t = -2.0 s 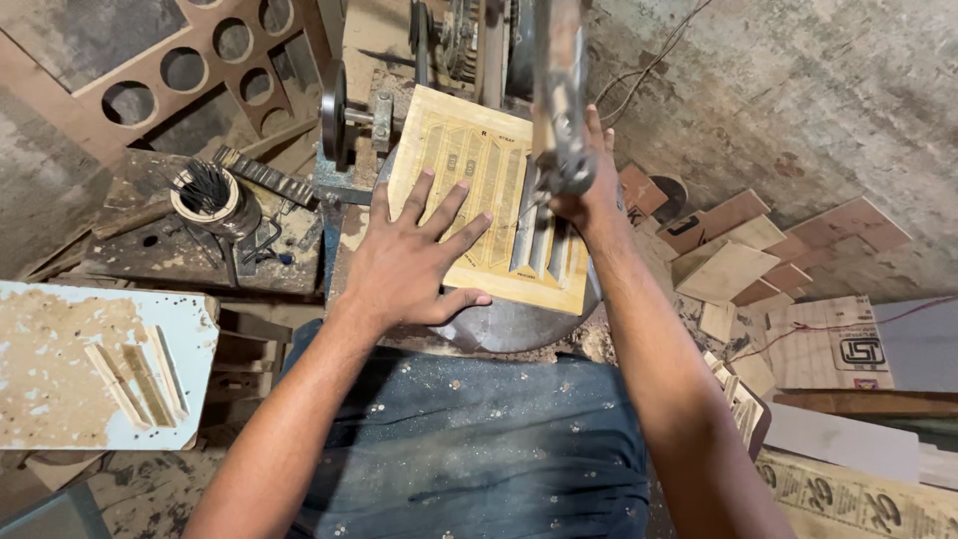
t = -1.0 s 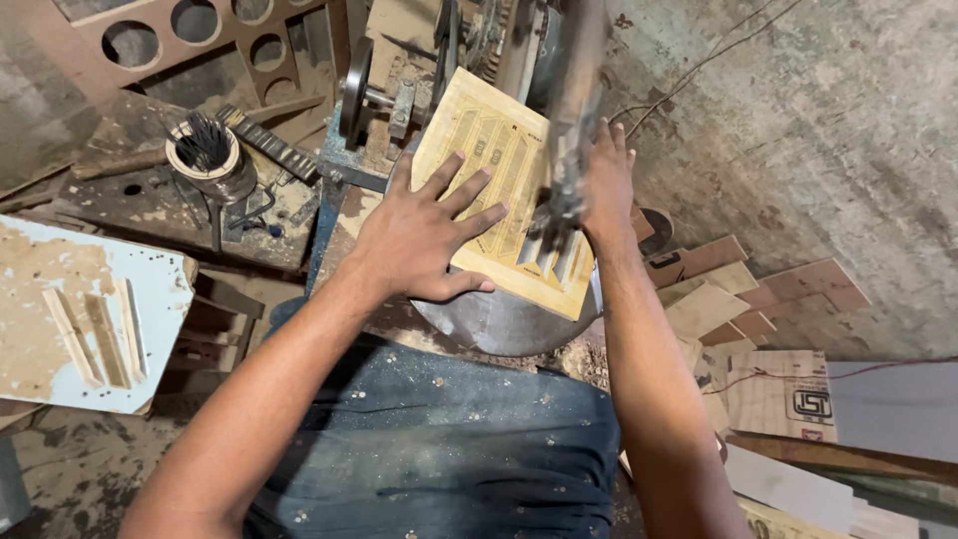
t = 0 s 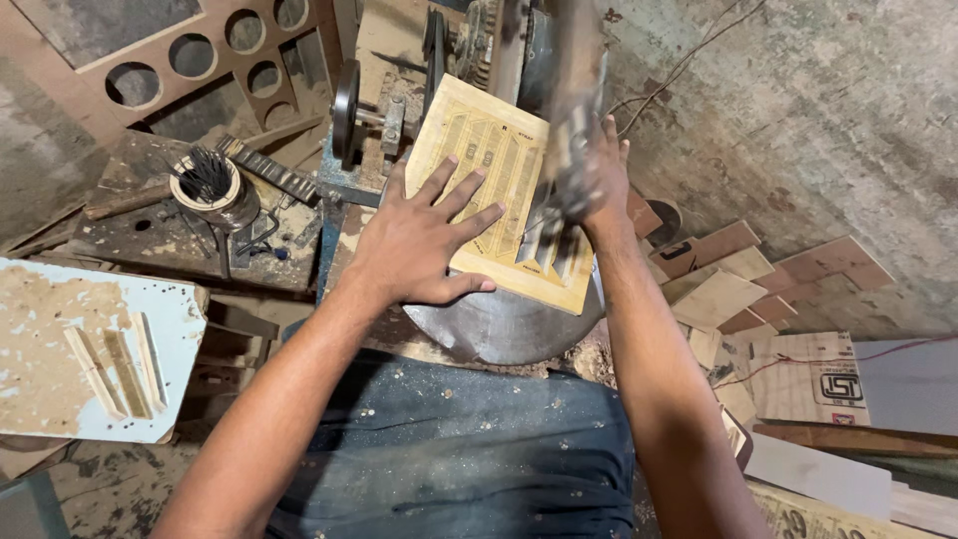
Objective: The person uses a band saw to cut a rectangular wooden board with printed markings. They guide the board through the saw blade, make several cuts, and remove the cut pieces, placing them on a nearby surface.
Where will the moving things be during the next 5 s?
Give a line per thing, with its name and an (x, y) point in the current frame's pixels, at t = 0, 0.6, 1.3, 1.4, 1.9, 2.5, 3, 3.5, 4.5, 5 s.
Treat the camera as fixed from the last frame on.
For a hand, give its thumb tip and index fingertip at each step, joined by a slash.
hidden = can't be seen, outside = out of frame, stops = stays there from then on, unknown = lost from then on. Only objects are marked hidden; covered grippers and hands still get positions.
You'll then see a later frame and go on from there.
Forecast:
rectangular wooden board with printed pattern and slots: (506, 193) (501, 193) (506, 194) (508, 195) (523, 201) (528, 202) (527, 200) (522, 196) (466, 193) (439, 211)
left hand: (493, 288)/(498, 207) (493, 284)/(499, 203) (483, 283)/(497, 206) (481, 280)/(498, 204) (473, 275)/(507, 203) (474, 274)/(510, 203) (474, 274)/(509, 198) (478, 275)/(504, 196) (496, 287)/(463, 206) (488, 336)/(468, 257)
right hand: (563, 156)/(566, 129) (553, 162)/(566, 125) (521, 274)/(536, 240) (517, 272)/(535, 234) (511, 277)/(546, 237) (508, 282)/(547, 241) (509, 279)/(548, 240) (515, 275)/(563, 237) (531, 251)/(550, 206) (520, 232)/(534, 200)

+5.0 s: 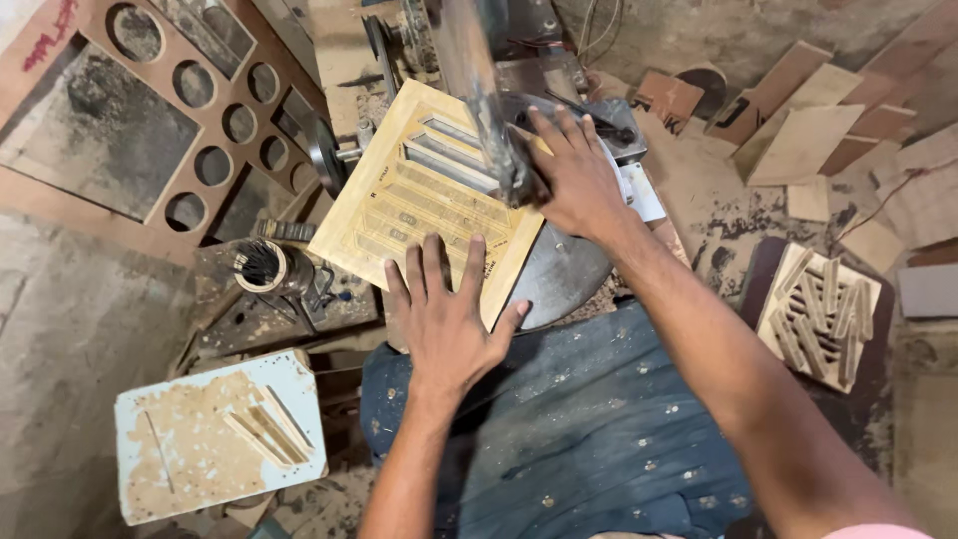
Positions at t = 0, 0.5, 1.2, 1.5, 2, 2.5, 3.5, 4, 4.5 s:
rectangular wooden board with printed pattern and slots: (437, 207) (432, 200) (430, 194) (430, 193) (430, 191) (433, 195) (435, 208) (454, 266) (494, 281)
left hand: (523, 300)/(475, 238) (509, 282)/(475, 224) (504, 274)/(470, 217) (502, 270)/(470, 213) (503, 266)/(469, 210) (478, 254)/(435, 204) (415, 251)/(354, 209) (481, 375)/(408, 329) (459, 271)/(445, 237)
right hand: (524, 186)/(525, 150) (530, 177)/(531, 133) (529, 171)/(523, 128) (531, 177)/(521, 126) (536, 182)/(521, 109) (511, 240)/(525, 186) (520, 229)/(526, 178) (528, 215)/(522, 198) (538, 200)/(531, 173)

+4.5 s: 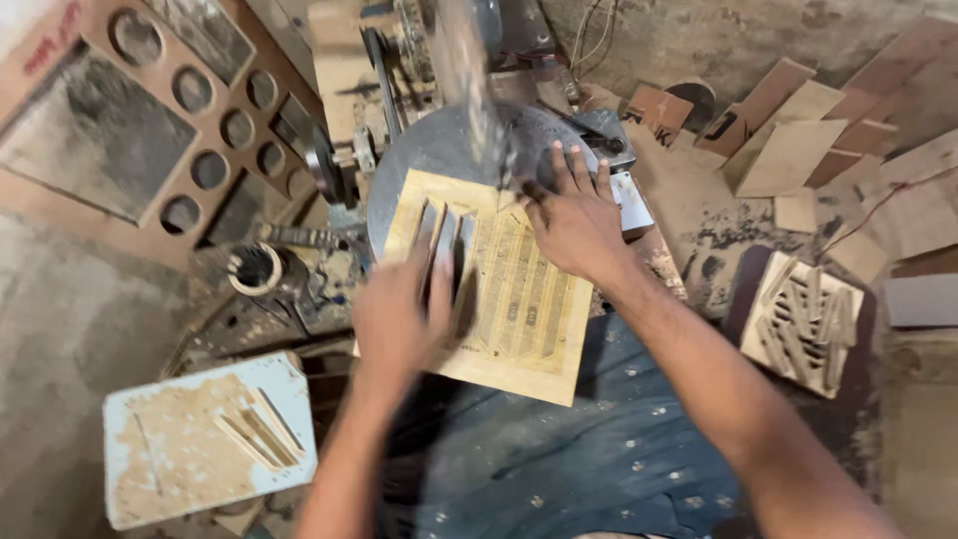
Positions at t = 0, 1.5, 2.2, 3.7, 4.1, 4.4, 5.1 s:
rectangular wooden board with printed pattern and slots: (486, 284) (490, 290) (504, 292) (513, 266) (510, 274) (507, 271) (506, 262)
left hand: (453, 274)/(439, 241) (467, 224)/(476, 181) (466, 230)/(469, 186) (469, 212)/(467, 169) (468, 219)/(465, 174) (463, 218)/(463, 172) (464, 210)/(462, 166)
right hand: (530, 207)/(524, 180) (532, 256)/(532, 211) (536, 251)/(528, 210) (547, 226)/(553, 199) (571, 306)/(583, 252) (568, 300)/(580, 249) (569, 292)/(578, 242)

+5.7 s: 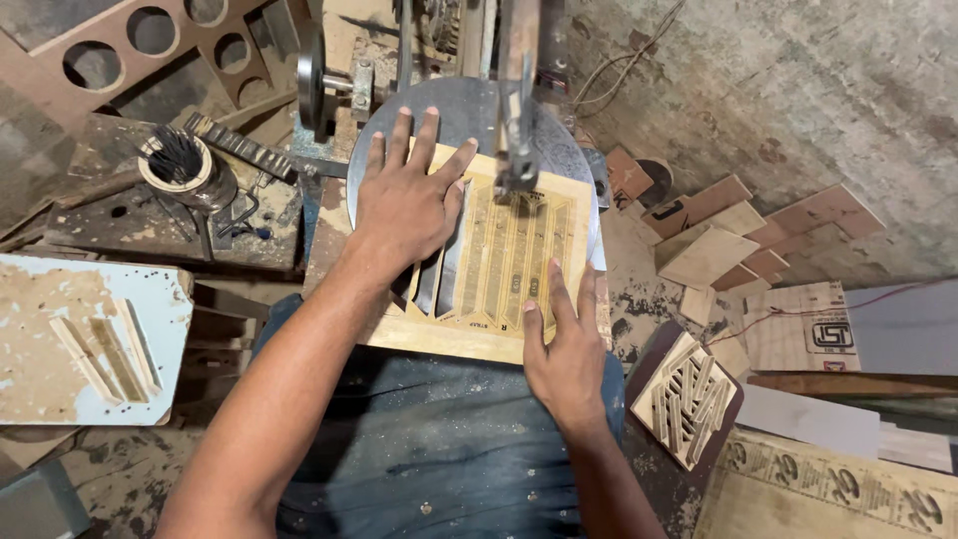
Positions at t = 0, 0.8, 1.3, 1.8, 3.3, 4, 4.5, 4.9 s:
rectangular wooden board with printed pattern and slots: (479, 252) (484, 240) (482, 236) (483, 230) (487, 216) (489, 205) (493, 201) (488, 219)
left hand: (457, 185)/(470, 143) (462, 177)/(474, 133) (461, 173)/(474, 129) (463, 166)/(476, 126) (466, 153)/(479, 112) (471, 144)/(482, 101) (496, 162)/(485, 102) (484, 164)/(483, 106)
right hand: (531, 304)/(555, 259) (531, 296)/(556, 251) (530, 290)/(555, 246) (532, 286)/(557, 245) (536, 273)/(561, 233) (536, 262)/(561, 223) (539, 261)/(559, 224) (580, 248)/(602, 221)

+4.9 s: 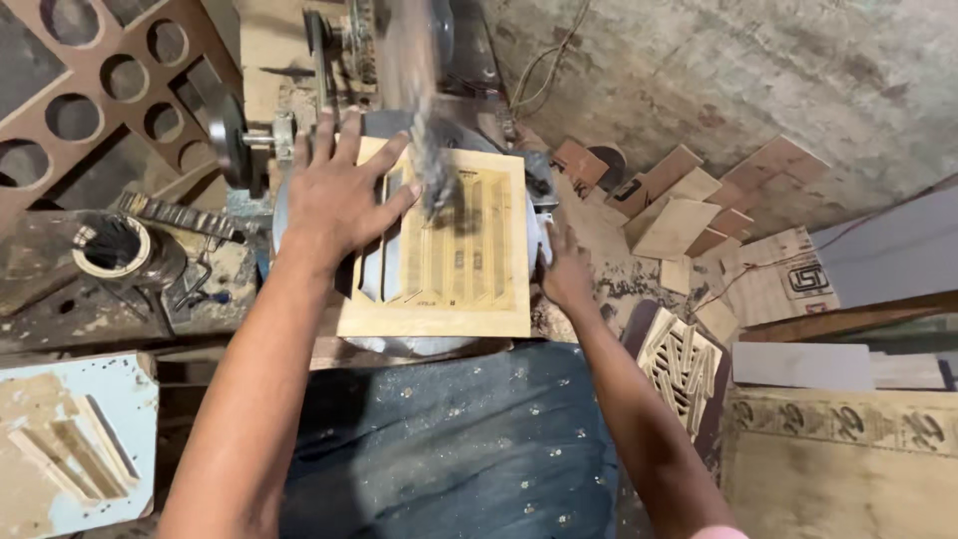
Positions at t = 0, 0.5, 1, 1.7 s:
rectangular wooden board with printed pattern and slots: (439, 240) (404, 259) (414, 260) (436, 243)
metal wrench and yellow-handled hand tool: (539, 186) (521, 180) (544, 172) (500, 430)
left hand: (416, 189)/(405, 133) (390, 204)/(382, 155) (398, 205)/(383, 157) (250, 92)/(212, 65)
right hand: (538, 248)/(554, 218) (532, 197)/(548, 176) (574, 167)/(584, 160) (492, 406)/(479, 411)

